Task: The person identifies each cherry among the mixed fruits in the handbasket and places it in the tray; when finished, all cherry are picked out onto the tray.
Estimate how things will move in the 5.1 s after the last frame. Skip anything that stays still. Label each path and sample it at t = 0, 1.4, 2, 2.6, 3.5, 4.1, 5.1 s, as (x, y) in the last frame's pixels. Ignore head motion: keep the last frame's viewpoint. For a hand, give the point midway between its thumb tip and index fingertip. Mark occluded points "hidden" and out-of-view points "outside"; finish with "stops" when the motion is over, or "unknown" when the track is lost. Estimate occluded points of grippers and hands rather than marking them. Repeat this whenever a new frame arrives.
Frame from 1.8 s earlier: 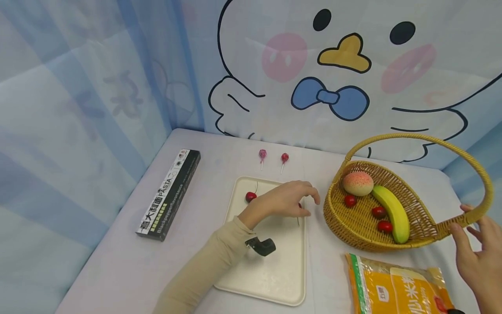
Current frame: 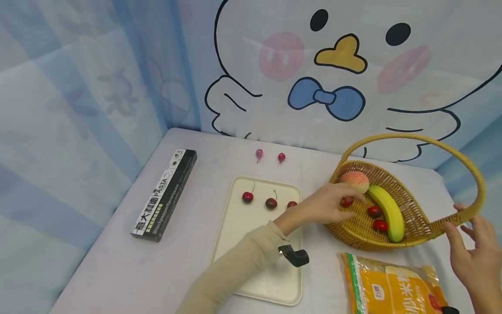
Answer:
red cherry: (380, 226) (380, 226) (385, 226) (382, 222) (377, 217) (372, 209) (346, 201)
left hand: (360, 208) (389, 218) (389, 229) (380, 235) (380, 223) (377, 215) (353, 207)

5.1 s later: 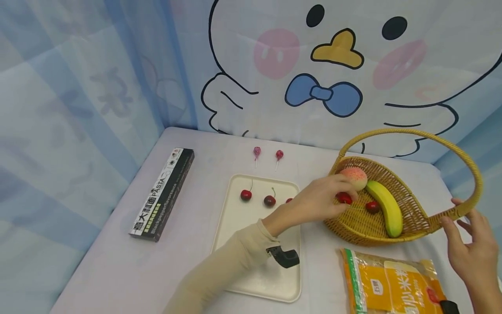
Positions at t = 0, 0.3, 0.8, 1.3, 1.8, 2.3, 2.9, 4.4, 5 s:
red cherry: (344, 198) (331, 192) (321, 192) (303, 194) (281, 196) (261, 197) (241, 203) (234, 217) (231, 217)
left hand: (351, 203) (337, 197) (328, 196) (310, 199) (288, 200) (270, 200) (249, 207) (245, 219) (252, 211)

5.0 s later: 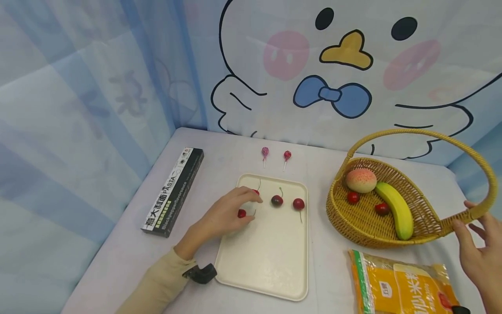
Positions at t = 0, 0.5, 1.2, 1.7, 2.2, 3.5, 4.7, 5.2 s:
left hand: (259, 210) (275, 208) (306, 203) (335, 202) (348, 205) (364, 203) (383, 209) (369, 212)

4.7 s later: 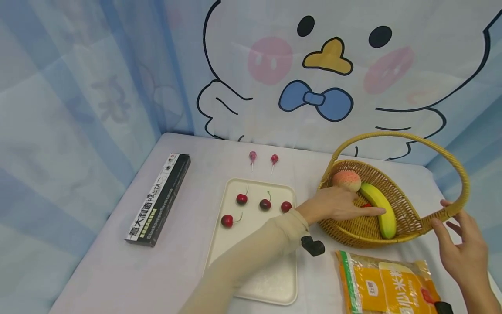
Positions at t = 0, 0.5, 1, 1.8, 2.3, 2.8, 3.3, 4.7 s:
red cherry: hidden hidden (351, 200) (346, 197) (346, 198) (336, 195) (329, 197) (282, 201)
left hand: (368, 209) (354, 212) (355, 203) (353, 201) (353, 202) (341, 200) (335, 199) (289, 203)

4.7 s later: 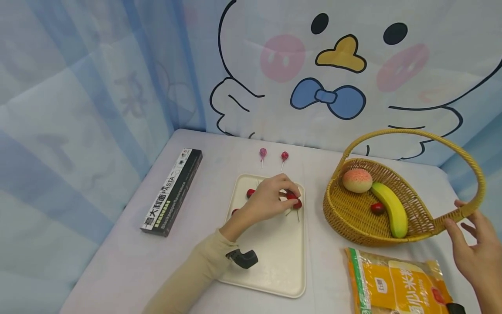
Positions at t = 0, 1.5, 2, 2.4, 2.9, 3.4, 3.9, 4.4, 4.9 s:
red cherry: (292, 197) (272, 214) (267, 212) stops
left hand: (299, 199) (279, 217) (280, 211) (284, 208) (297, 201) (313, 201) (321, 201) (338, 202) (352, 204)

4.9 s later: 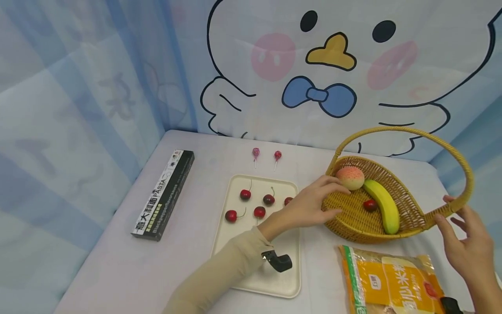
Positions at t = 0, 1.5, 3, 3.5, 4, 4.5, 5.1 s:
left hand: (345, 203) (379, 203) (389, 215) (381, 215) (377, 206) (380, 208) (368, 205)

